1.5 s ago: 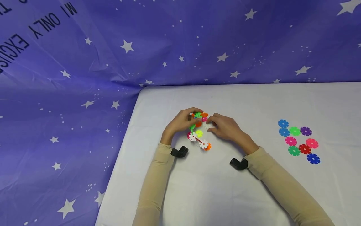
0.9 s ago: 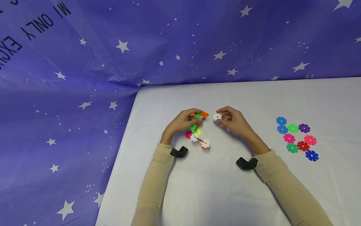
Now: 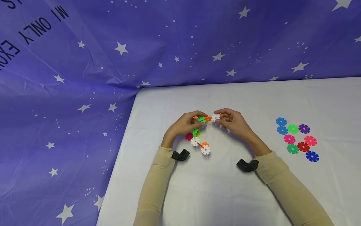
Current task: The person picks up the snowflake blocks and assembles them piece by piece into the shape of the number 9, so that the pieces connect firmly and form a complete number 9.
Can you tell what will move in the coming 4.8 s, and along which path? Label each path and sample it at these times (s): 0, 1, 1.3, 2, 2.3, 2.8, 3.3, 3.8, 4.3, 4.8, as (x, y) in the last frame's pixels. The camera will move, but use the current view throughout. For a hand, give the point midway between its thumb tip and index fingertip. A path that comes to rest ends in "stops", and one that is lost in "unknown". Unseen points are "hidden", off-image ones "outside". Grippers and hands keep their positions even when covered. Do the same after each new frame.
multicolored snowflake block chain: (196, 134) (198, 135) (198, 135) (188, 134) (183, 134) (181, 134) (182, 138) (182, 139) (183, 139) (185, 140)
white snowflake block: (215, 117) (216, 119) (215, 117) (197, 115) (192, 116) (187, 117) (195, 122) (196, 124) stops
orange snowflake block: (205, 146) (205, 146) (205, 146) (205, 146) (205, 146) (205, 142) (205, 125) stops
left hand: (206, 122) (209, 121) (208, 120) (195, 117) (191, 117) (188, 118) (193, 123) (195, 125) (196, 125) (198, 126)
right hand: (214, 117) (215, 118) (214, 116) (209, 131) (207, 141) (205, 142) (205, 126) stops

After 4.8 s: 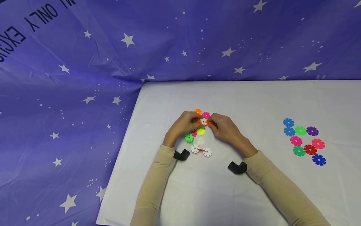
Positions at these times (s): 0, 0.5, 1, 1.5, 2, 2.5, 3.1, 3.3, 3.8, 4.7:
white snowflake block: (204, 122) (195, 119) (194, 119) hidden hidden hidden hidden hidden hidden (185, 120)
orange snowflake block: (209, 124) (201, 120) (201, 119) (201, 119) (202, 119) (202, 118) (203, 119) (203, 119) (189, 117) (190, 119)
pink snowflake block: (206, 116) (206, 116) (208, 118) (209, 119) (209, 118) (209, 116) (209, 118) (209, 118) (194, 115) (195, 118)
left hand: (203, 123) (197, 121) (197, 120) (199, 120) (200, 120) (200, 120) (201, 121) (200, 121) (192, 114) (195, 119)
right hand: (208, 124) (208, 116) (207, 119) (208, 119) (206, 118) (207, 117) (206, 118) (205, 118) stops

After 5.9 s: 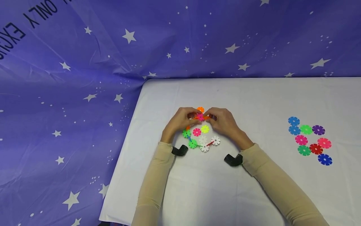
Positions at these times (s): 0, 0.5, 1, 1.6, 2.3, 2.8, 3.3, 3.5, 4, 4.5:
white snowflake block: (188, 122) (186, 126) (186, 130) (187, 129) (187, 129) (189, 130) (189, 129) (189, 129) (191, 131) (186, 129)
pink snowflake block: (200, 117) (193, 116) (192, 119) (193, 117) (192, 117) (193, 116) (195, 115) (194, 115) (195, 115) (189, 115)
orange snowflake block: (206, 117) (199, 116) (198, 118) (199, 118) (200, 118) (202, 118) (202, 117) (203, 118) (204, 118) (194, 115)
orange snowflake block: (200, 110) (200, 110) (203, 112) (208, 116) (207, 116) (208, 117) (208, 117) (208, 118) (209, 117) (201, 115)
left hand: (200, 118) (193, 119) (193, 121) (197, 118) (197, 119) (199, 119) (200, 118) (200, 118) (202, 118) (196, 114)

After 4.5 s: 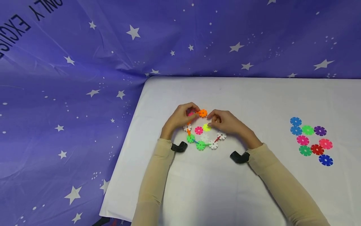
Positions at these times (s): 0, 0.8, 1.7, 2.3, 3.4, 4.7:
yellow snowflake block: (206, 127) (210, 123) (210, 116) stops
left hand: (198, 113) (201, 115) (203, 115) stops
right hand: (207, 123) (209, 124) (213, 116) stops

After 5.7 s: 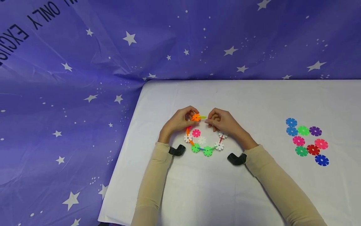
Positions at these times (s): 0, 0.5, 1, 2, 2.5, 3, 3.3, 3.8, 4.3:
pink snowflake block: (196, 133) (196, 133) (198, 132) (209, 118) (209, 119) (210, 116) (209, 118) stops
right hand: (206, 121) (198, 132) (199, 132) (209, 116) (209, 116) (211, 114) (210, 116) (207, 119) (208, 119)

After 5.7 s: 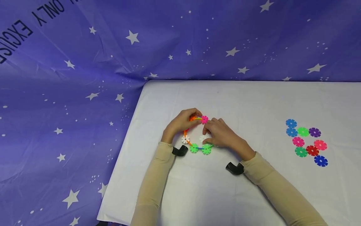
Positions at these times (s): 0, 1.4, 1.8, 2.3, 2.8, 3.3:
multicolored snowflake block chain: (193, 146) (200, 146) stops
white snowflake block: (186, 139) (196, 144) stops
translucent white snowflake block: (203, 139) (214, 118) (214, 117) (215, 115) (215, 117) (215, 118)
left hand: (201, 119) (207, 118) stops
right hand: (203, 140) (216, 117) (216, 117) (216, 115) (215, 117) (215, 121)

